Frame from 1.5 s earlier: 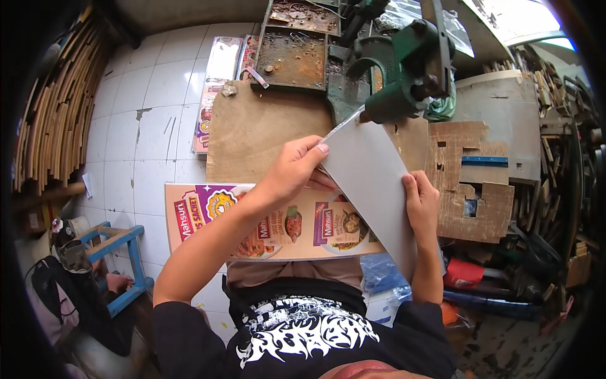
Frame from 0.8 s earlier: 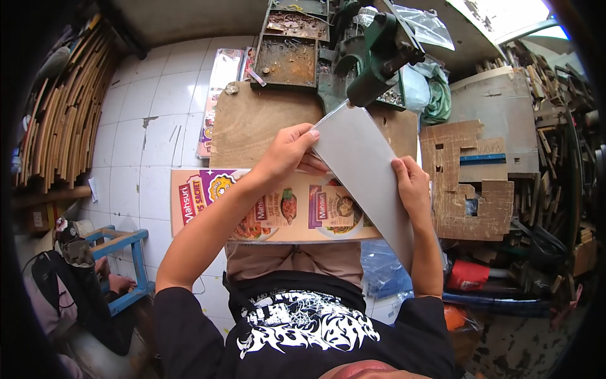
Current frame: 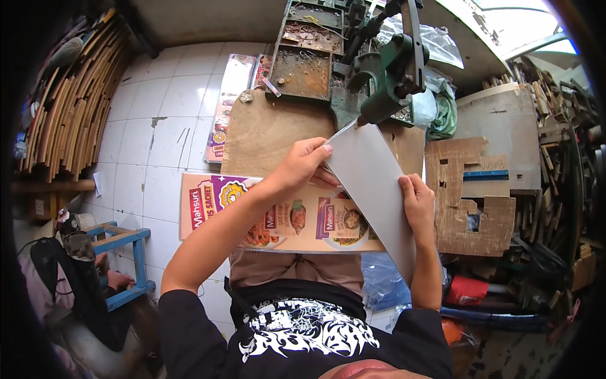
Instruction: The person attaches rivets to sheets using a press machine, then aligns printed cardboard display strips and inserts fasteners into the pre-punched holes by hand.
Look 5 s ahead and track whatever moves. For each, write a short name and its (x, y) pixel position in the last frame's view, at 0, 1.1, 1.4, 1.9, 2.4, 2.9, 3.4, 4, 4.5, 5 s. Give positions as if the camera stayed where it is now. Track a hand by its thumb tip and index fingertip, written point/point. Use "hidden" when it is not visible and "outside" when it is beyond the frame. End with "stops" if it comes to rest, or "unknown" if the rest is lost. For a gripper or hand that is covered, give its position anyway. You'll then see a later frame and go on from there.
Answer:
printed display strip with grey back: (377, 187) (392, 201) (390, 199) (386, 227) stops
left hand: (331, 147)/(340, 154) (332, 147)/(340, 156) (331, 149)/(338, 157) (332, 161)/(337, 160) stops
right hand: (403, 176)/(403, 184) (406, 178)/(405, 184) (406, 177)/(405, 185) (405, 201)/(409, 205) (406, 111)/(405, 107) (402, 104)/(401, 103) (395, 97)/(391, 99) (361, 124)/(357, 112) (360, 128)/(355, 119) (407, 173)/(398, 160)

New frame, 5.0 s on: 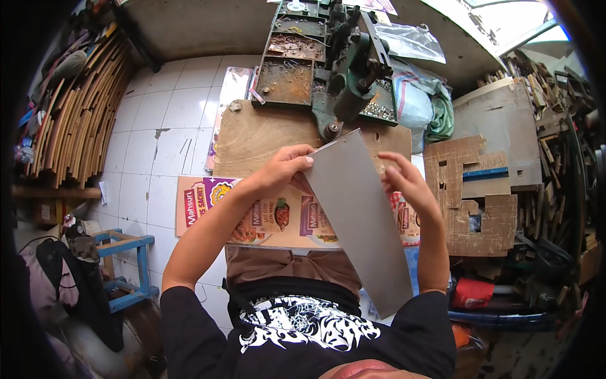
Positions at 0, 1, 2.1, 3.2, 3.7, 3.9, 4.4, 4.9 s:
printed display strip with grey back: (365, 220) (375, 197) stops
left hand: (312, 161)/(320, 163) (326, 140)/(330, 141) (325, 138)/(326, 145) stops
right hand: (386, 168)/(379, 156) (385, 176)/(391, 152) stops

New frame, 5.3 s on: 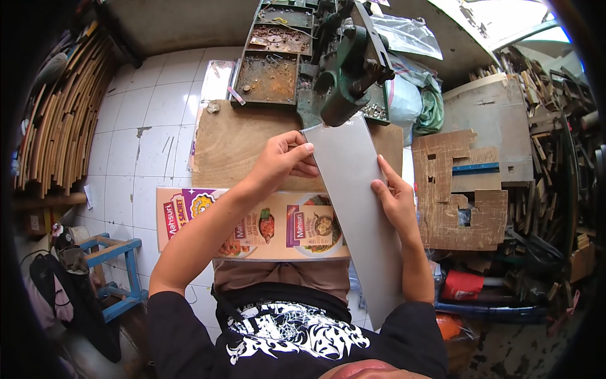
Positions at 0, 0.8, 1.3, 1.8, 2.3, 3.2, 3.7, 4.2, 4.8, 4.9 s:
printed display strip with grey back: (364, 210) (364, 210) (364, 210) (363, 208) (364, 221) (407, 266) (391, 305) (339, 309) (299, 261) (296, 262)
left hand: (311, 145)/(310, 152) (310, 145)/(308, 152) (310, 144)/(306, 152) (309, 145)/(306, 153) (313, 153)/(312, 156) (315, 256)/(335, 192) (332, 263)/(335, 230) (258, 271)/(257, 253) (208, 258)/(208, 238) (200, 262)/(193, 233)
right hand: (374, 182)/(379, 158) (374, 182)/(380, 157) (373, 182)/(379, 157) (373, 182)/(379, 158) (378, 196)/(388, 168) (412, 238)/(377, 221) (392, 251)/(330, 296) (422, 262)/(406, 255) (399, 285)/(388, 282) (398, 294)/(399, 282)

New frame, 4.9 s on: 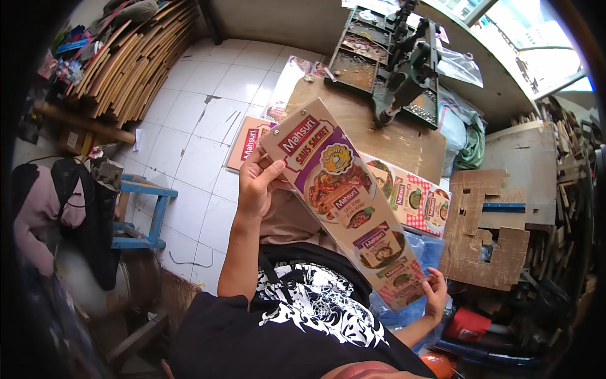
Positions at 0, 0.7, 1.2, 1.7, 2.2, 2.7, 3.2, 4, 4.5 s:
printed display strip with grey back: (348, 206) (356, 200) (365, 199) (364, 198) (364, 205) (366, 199) (362, 201) (353, 201) (349, 198)
left hand: (281, 162)/(282, 142) (296, 158)/(292, 132) (317, 159)/(315, 131) (330, 169)/(329, 137) (335, 171)/(334, 138) (326, 164)/(324, 139) (316, 146)/(316, 132) (291, 117)/(296, 107) (328, 127)/(329, 123)
right hand: (422, 280)/(424, 270) (427, 259)/(426, 256) (386, 196)/(387, 180) (347, 160)/(340, 141) (355, 151)/(349, 133) (371, 154)/(379, 149) (380, 185)/(385, 164) (374, 186)/(379, 164) (371, 189)/(376, 169)

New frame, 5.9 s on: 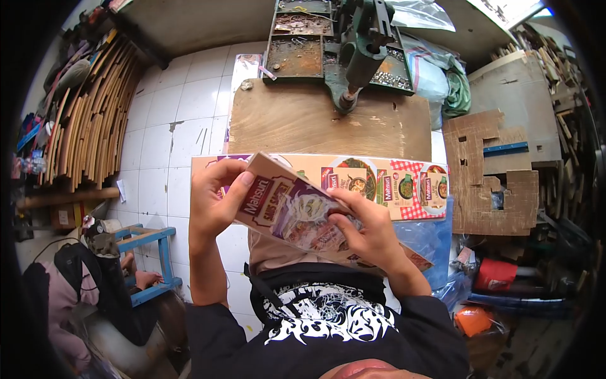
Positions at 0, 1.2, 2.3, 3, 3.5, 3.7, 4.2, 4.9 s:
printed display strip with grey back: (324, 226) (327, 242) (332, 133) stops
stack of printed display strips: (327, 182) (327, 182) (327, 182) (326, 203) (342, 199) (337, 199) (332, 198) (324, 201)
left hand: (247, 175)/(250, 174) (215, 210)/(219, 207) (185, 165)/(173, 154) (202, 200)/(202, 192) (209, 182)/(196, 162) (204, 173)/(197, 158) (202, 169)/(197, 154) (200, 170)/(199, 166)
right hand: (334, 219)/(334, 192) (445, 255)/(415, 254) (461, 167)/(465, 162) (447, 206)/(437, 203) (451, 189)/(446, 183) (449, 182)/(448, 176) (449, 178)/(447, 171) (445, 181)/(436, 183)

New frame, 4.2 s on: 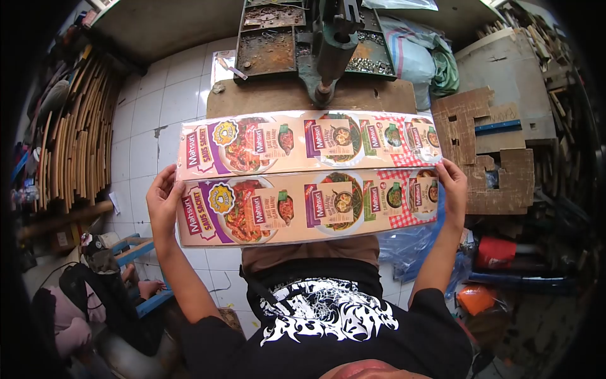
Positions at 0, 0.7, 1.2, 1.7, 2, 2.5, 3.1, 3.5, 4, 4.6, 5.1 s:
small pale plastic strip: (238, 73) (238, 73) (238, 73) (238, 73) (237, 73) (239, 76) (200, 102) (178, 143) (184, 145) stops
left hand: (182, 182)/(175, 166) (180, 183)/(180, 177) (185, 183)/(180, 177) (237, 76)/(221, 61) (250, 76)/(231, 64) (246, 75)/(233, 70) (207, 121)/(197, 85) (187, 160)/(176, 124) (184, 140)/(184, 140) stops
right hand: (439, 165)/(437, 158) (435, 169)/(426, 171) (432, 174)/(426, 175) (280, 152)/(281, 144) (257, 143)/(259, 140) (261, 132)/(264, 131) (259, 134)/(262, 132) stops

